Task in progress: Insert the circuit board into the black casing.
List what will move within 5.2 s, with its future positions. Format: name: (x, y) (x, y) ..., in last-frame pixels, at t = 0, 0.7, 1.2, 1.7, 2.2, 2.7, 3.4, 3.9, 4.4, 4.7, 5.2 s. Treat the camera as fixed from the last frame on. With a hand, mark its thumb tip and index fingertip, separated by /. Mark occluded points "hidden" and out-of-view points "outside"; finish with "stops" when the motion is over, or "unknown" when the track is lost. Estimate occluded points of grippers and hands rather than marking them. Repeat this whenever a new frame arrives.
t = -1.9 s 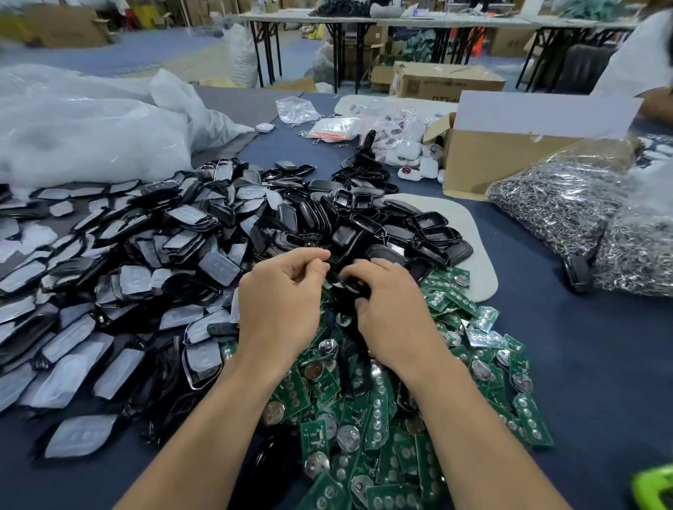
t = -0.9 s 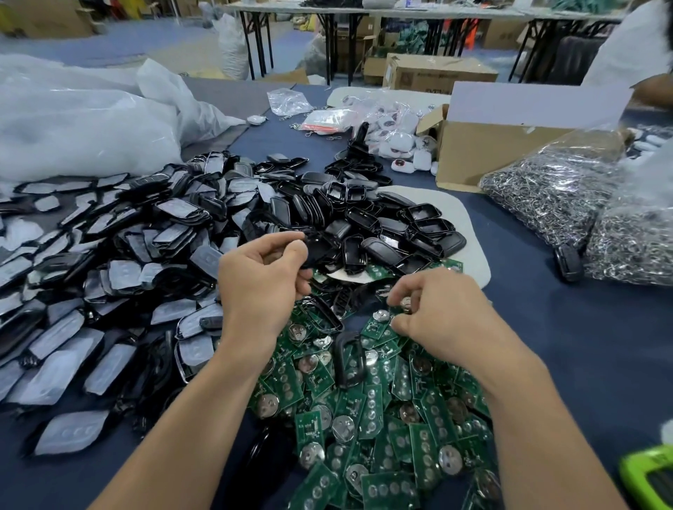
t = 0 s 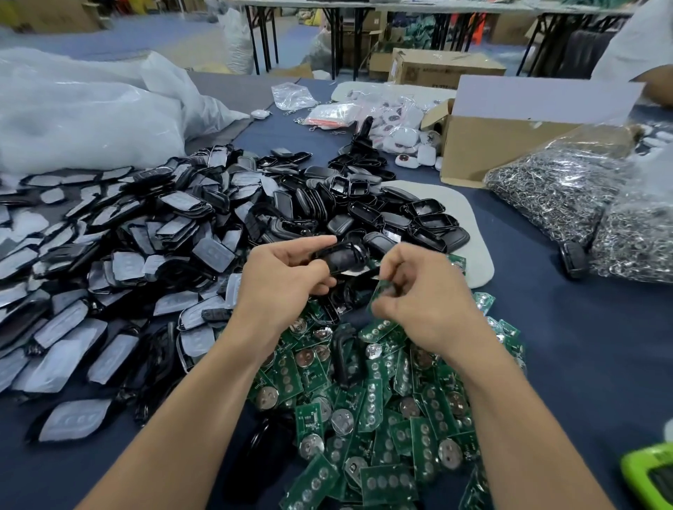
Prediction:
black key fob casing: (343, 259) (344, 258) (341, 270) (345, 272) (346, 273) (347, 277) (349, 273) (349, 269) (222, 213) (157, 224) (268, 241)
green circuit board: (382, 291) (376, 263) (378, 252) (354, 271) (373, 256) (355, 283) (352, 275) (350, 276) (223, 211) (153, 221) (267, 242)
black cover with grey button pad: hidden hidden hidden hidden hidden hidden hidden hidden hidden (213, 250) (336, 250)
left hand: (320, 269)/(336, 238) (344, 257)/(334, 227) (337, 258)/(335, 245) (336, 269)/(353, 255) (333, 266)/(344, 251) (344, 270)/(353, 255) (357, 292)/(354, 254) (348, 288)/(361, 255) (236, 222)/(216, 199) (172, 231)/(141, 207) (285, 252)/(286, 230)
right hand: (373, 309)/(382, 286) (356, 267)/(361, 242) (376, 254)/(373, 229) (357, 262)/(359, 257) (376, 268)/(388, 245) (362, 266)/(355, 254) (357, 265)/(352, 251) (356, 265)/(358, 257) (283, 262)/(263, 251) (218, 251)/(223, 245) (329, 261)/(336, 240)

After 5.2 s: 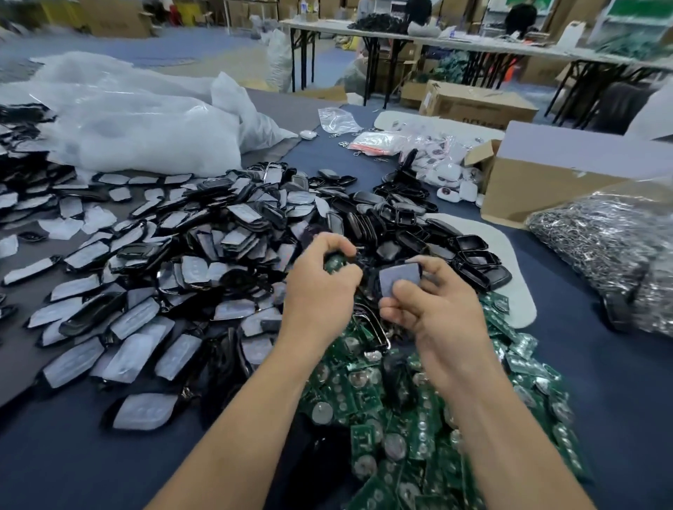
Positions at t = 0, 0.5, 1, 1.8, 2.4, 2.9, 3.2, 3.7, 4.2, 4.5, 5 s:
black key fob casing: (336, 263) (370, 287) (362, 282) (373, 303) (388, 298) (392, 297) (393, 294) (366, 280) (361, 302) (381, 293) (354, 275)
green circuit board: (335, 264) (369, 288) (362, 282) (374, 301) hidden hidden hidden (365, 277) (361, 300) (358, 290) (353, 275)
black cover with grey button pad: (400, 279) (415, 294) (409, 308) (404, 299) (395, 298) (396, 298) (398, 295) (415, 294) (431, 287) (430, 283) (400, 295)
left hand: (350, 274)/(355, 254) (400, 283)/(400, 283) (389, 292)/(396, 285) (371, 282)/(390, 263) (375, 295)/(395, 274) (386, 314)/(394, 273) (399, 304)/(393, 269) (357, 273)/(376, 256) (373, 286)/(397, 274) (412, 281)/(418, 278) (385, 274)/(387, 267)
right hand: (392, 288)/(401, 269) (412, 296)/(417, 288) (421, 294)/(397, 304) (401, 302)/(392, 283) (385, 316)/(393, 293) (386, 319)/(397, 290) (390, 316)/(391, 289) (422, 296)/(411, 284) (428, 293)/(422, 275) (421, 293)/(419, 283) (433, 277)/(401, 298)

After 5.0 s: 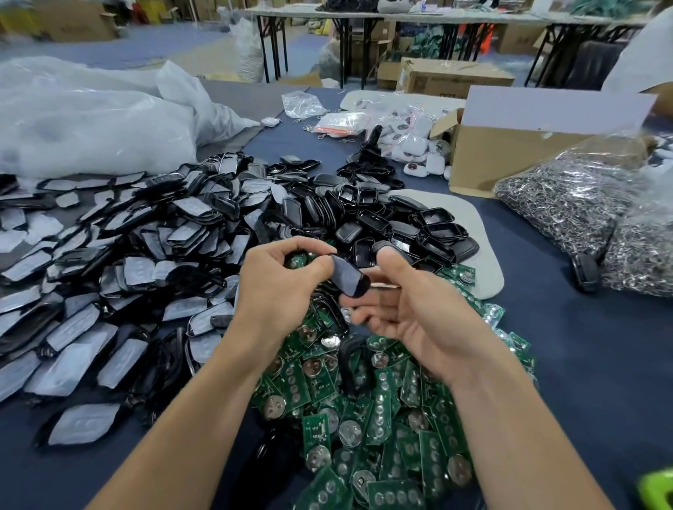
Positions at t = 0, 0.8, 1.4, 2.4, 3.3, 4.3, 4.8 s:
black key fob casing: (300, 260) (331, 277) (345, 274) (352, 288) (351, 283) (489, 236) (568, 279)
green circuit board: (299, 260) (331, 278) hidden hidden hidden hidden hidden
left hand: (332, 256)/(334, 248) (325, 258)/(333, 234) (342, 285)/(348, 250) (330, 268)/(343, 262) (349, 285)/(361, 258) (294, 219)/(325, 225) (317, 241)/(330, 241)
right hand: (374, 253)/(350, 280) (350, 283)/(349, 274) (347, 295)/(342, 281) (348, 305)/(337, 257) (360, 293)/(346, 274) (435, 249)/(417, 221) (369, 283)/(360, 255)

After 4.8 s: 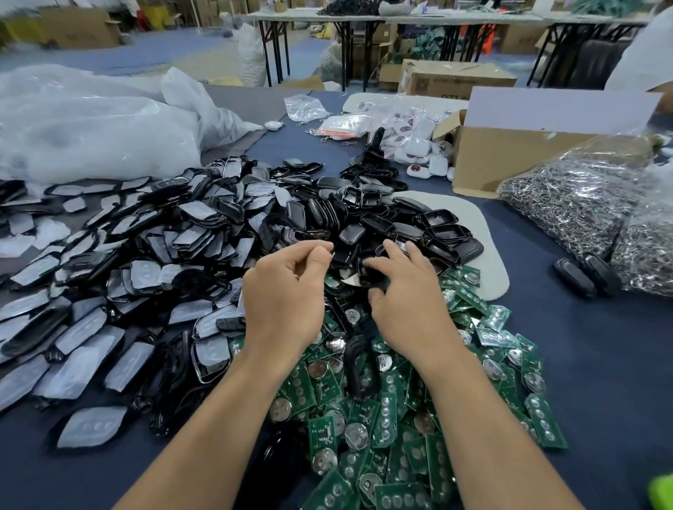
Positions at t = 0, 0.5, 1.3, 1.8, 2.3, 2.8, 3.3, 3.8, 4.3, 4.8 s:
black key fob casing: (372, 271) (350, 273) (318, 266) (347, 273) (338, 268) (354, 272) (349, 269) (354, 273) (356, 279) (355, 286)
green circuit board: hidden hidden (383, 290) (375, 274) (365, 265) (373, 271) (367, 271) (365, 276) (364, 286) hidden
left hand: (321, 244)/(334, 244) (360, 289)/(366, 228) (310, 248)/(324, 243) (346, 280)/(349, 248) (350, 268)/(352, 254) (354, 279)/(377, 255) (359, 282)/(364, 249) (363, 286)/(370, 255) (353, 285)/(366, 269) (363, 291)/(381, 264)
right hand: (373, 285)/(363, 257) (370, 256)/(353, 260) (376, 295)/(378, 293) (384, 262)/(387, 267) (367, 276)/(373, 268) (372, 278)/(380, 274) (378, 278)/(377, 271) (377, 276)/(375, 274) (370, 280)/(388, 272) (369, 287)/(369, 289)

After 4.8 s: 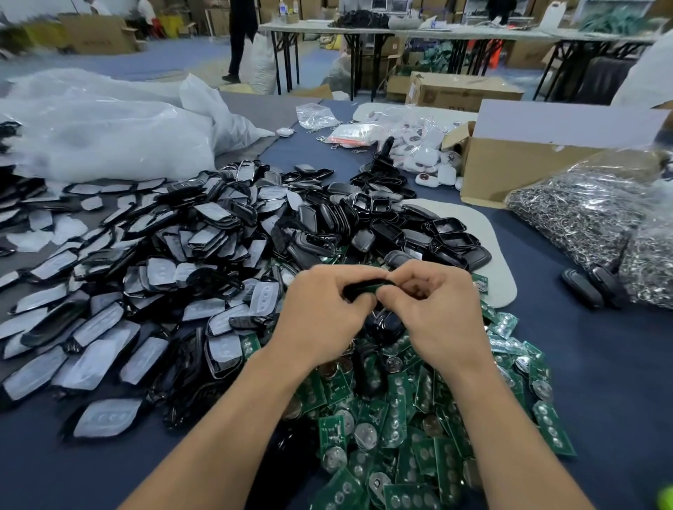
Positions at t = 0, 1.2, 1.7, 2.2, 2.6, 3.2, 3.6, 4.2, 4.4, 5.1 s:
black key fob casing: (366, 288) (244, 238) (218, 242) (171, 251) (182, 251) (342, 278) (343, 279) (341, 280) (341, 279) (328, 267)
green circuit board: hidden (240, 231) (214, 227) (255, 244) (289, 257) (342, 279) (344, 280) (341, 281) (342, 280) (328, 268)
black cover with grey button pad: hidden hidden hidden (258, 227) (263, 229) (383, 283) (386, 282) (386, 280) (386, 277) (378, 273)
black plastic shell piece: hidden (322, 277) (293, 271) hidden hidden hidden hidden hidden hidden hidden
left hand: (373, 293)/(392, 267) (249, 236)/(256, 229) (221, 241)/(212, 231) (180, 252)/(173, 245) (187, 251)/(181, 243) (367, 280)/(371, 278) (373, 287)/(375, 275) (377, 288)/(369, 273) (377, 288)/(368, 270) (358, 270)/(352, 259)
right hand: (379, 290)/(380, 291) (313, 287)/(301, 261) (300, 270)/(276, 253) (260, 240)/(269, 247) (268, 245)/(266, 233) (374, 288)/(388, 285) (381, 283)/(391, 287) (386, 294)/(380, 287) (384, 292)/(381, 283) (379, 283)/(380, 284)

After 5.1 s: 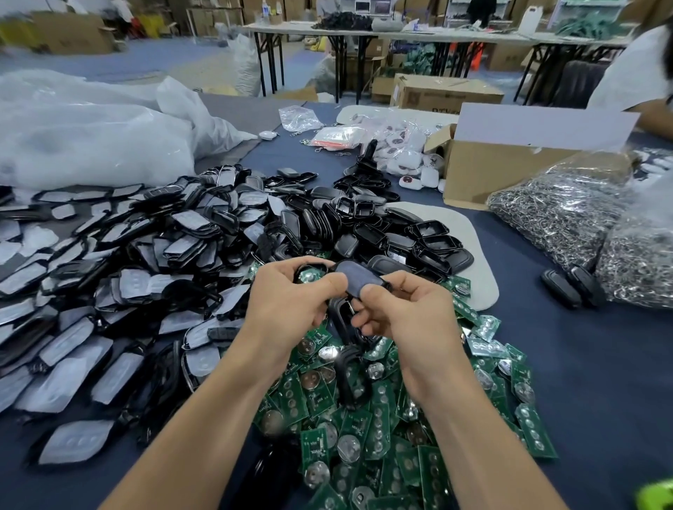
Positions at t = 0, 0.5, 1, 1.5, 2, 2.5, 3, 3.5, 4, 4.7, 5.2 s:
black key fob casing: (310, 274) (315, 279) (305, 278) (332, 292) (348, 288) (358, 294) (352, 296) (351, 293) (340, 290) (626, 333) (626, 333)
green circuit board: (310, 276) (316, 281) (304, 279) (332, 291) hidden hidden hidden hidden hidden hidden hidden
black cover with grey button pad: (361, 280) (357, 303) (360, 287) (357, 286) (352, 287) (360, 293) (354, 295) (353, 292) (342, 290) hidden hidden
black key fob casing: hidden hidden hidden hidden hidden hidden (388, 269) (388, 269) (388, 269) (388, 269) (382, 295)
left hand: (341, 277)/(334, 266) (349, 283)/(354, 267) (298, 265)/(326, 258) (332, 272)/(337, 253) (344, 296)/(347, 264) (346, 282)/(354, 271) (337, 280)/(347, 270) (354, 290)/(366, 277) (328, 255)/(358, 271) (317, 261)/(334, 251) (355, 315)/(374, 267)
right hand: (362, 290)/(363, 291) (359, 306)/(342, 295) (366, 296)/(341, 285) (352, 295)/(339, 280) (343, 307)/(346, 284) (349, 309)/(351, 270) (361, 289)/(350, 275) (357, 304)/(351, 280) (342, 300)/(335, 287) (400, 304)/(393, 251) (386, 300)/(383, 274)

